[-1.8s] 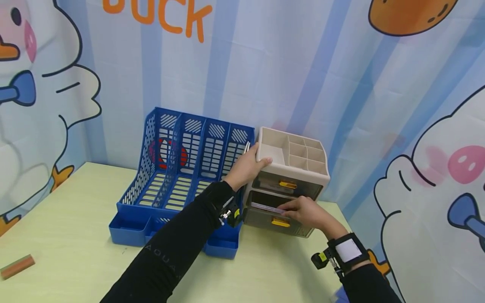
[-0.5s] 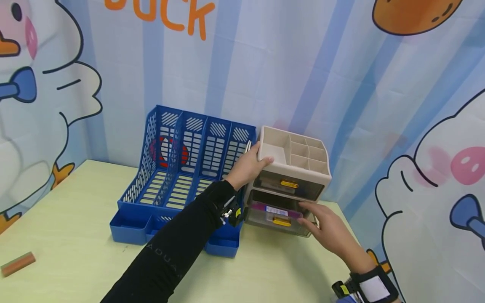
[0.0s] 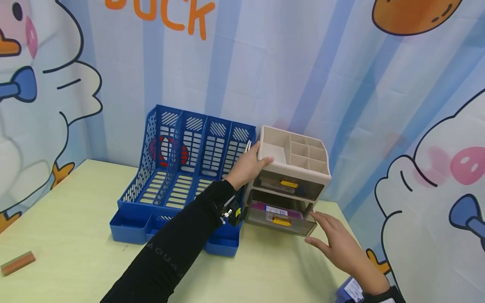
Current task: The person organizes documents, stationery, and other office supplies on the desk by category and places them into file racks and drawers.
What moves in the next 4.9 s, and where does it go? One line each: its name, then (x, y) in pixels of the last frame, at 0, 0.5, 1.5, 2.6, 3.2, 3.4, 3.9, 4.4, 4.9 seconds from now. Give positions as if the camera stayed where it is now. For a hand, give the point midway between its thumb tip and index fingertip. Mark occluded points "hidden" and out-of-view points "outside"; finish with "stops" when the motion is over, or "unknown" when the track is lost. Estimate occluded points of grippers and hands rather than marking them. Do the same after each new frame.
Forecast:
blue flat stationery pack: (351, 292) (351, 292) (351, 292) hidden (345, 291) (340, 290) (334, 280) (331, 273) (329, 268)
right hand: (302, 219) (316, 231) (335, 266) unknown

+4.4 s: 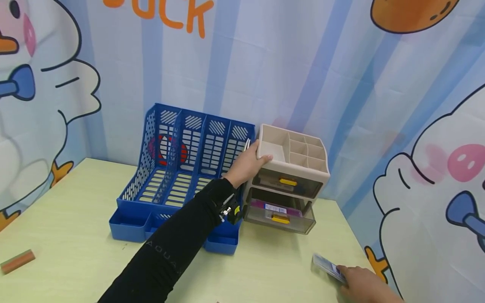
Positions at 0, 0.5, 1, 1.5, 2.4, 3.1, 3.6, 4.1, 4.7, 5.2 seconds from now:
blue flat stationery pack: (330, 269) (326, 264) (321, 260) (316, 247) (308, 219) (293, 199) (282, 196) (273, 196) (270, 200) (271, 205)
right hand: (328, 273) (326, 262) (321, 257) (317, 244) (312, 220) (299, 201) (288, 197) (280, 197) (275, 198) (274, 201)

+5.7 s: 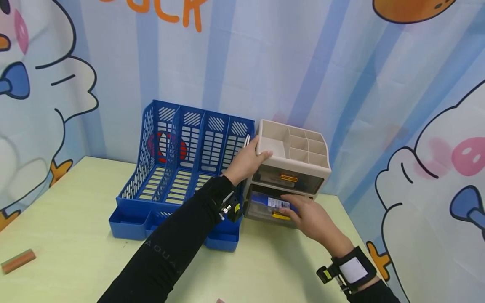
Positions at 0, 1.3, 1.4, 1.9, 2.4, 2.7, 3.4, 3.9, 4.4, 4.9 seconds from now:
translucent middle drawer with yellow handle: (279, 214) (279, 214) (279, 214) (280, 210) (279, 205) (279, 202) (279, 197) stops
right hand: (277, 200) (277, 215) (276, 215) (278, 208) (279, 203) (278, 198) (277, 191) (275, 200) (274, 210) (271, 208)

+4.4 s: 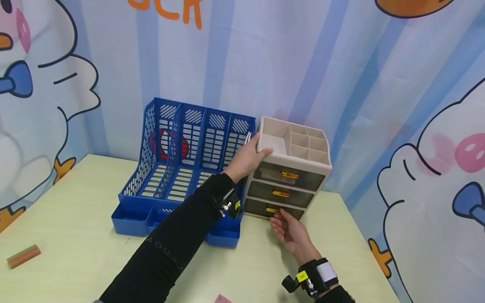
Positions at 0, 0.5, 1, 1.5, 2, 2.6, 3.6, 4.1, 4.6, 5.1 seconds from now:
translucent bottom drawer with yellow handle: (273, 210) (273, 210) (273, 215) (273, 221) (273, 228) stops
right hand: (275, 207) (273, 206) (273, 213) (273, 221) (272, 228) (286, 222) (310, 178) (315, 160) (318, 151) (319, 151)

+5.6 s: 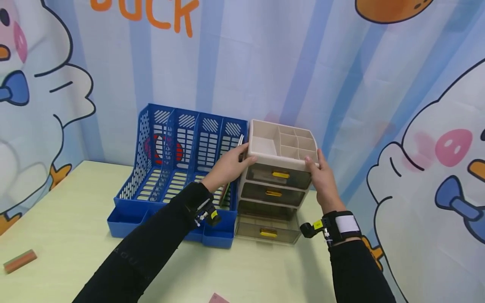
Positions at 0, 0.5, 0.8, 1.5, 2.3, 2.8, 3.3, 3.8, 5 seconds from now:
pink eraser: (218, 299) (218, 299) (218, 299) (218, 299) (218, 299) (218, 299) (220, 298) (221, 297) (241, 238)
left hand: (251, 151) (242, 171) (236, 184) (231, 205) (231, 264) (229, 286) (224, 292) (224, 288) (240, 232)

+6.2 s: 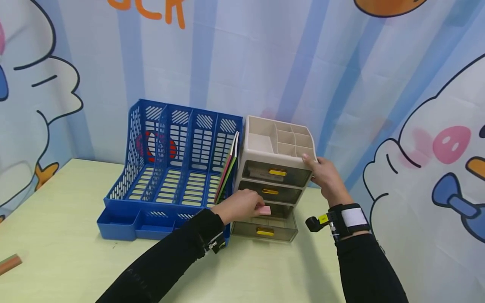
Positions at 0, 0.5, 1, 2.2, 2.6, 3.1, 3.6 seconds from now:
pink eraser: (264, 210) (269, 217) hidden (262, 222) stops
left hand: (261, 207) (266, 213) (265, 217) (246, 208) (224, 201) (188, 196) (145, 202)

